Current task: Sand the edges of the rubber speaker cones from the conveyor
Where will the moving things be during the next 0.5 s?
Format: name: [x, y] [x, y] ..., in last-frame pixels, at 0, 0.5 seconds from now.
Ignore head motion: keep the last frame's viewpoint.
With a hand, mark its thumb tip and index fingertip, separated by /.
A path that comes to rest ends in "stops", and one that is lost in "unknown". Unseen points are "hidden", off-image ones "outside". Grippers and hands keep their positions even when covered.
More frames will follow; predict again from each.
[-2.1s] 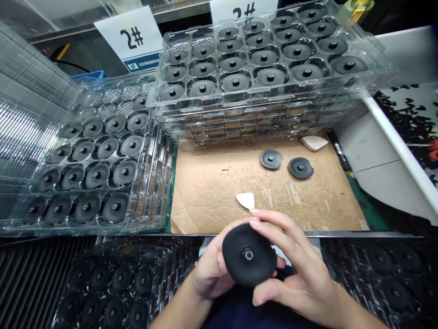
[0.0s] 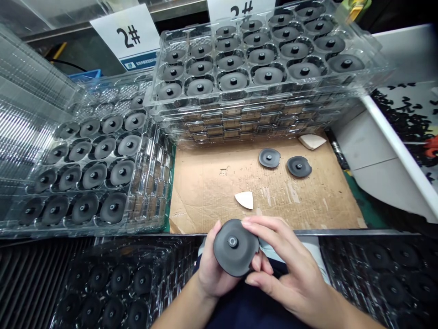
black rubber speaker cone: [235, 247] [244, 237]
left hand: [223, 217]/[256, 264] [229, 215]/[251, 236]
right hand: [250, 278]/[243, 227] [239, 271]/[247, 211]

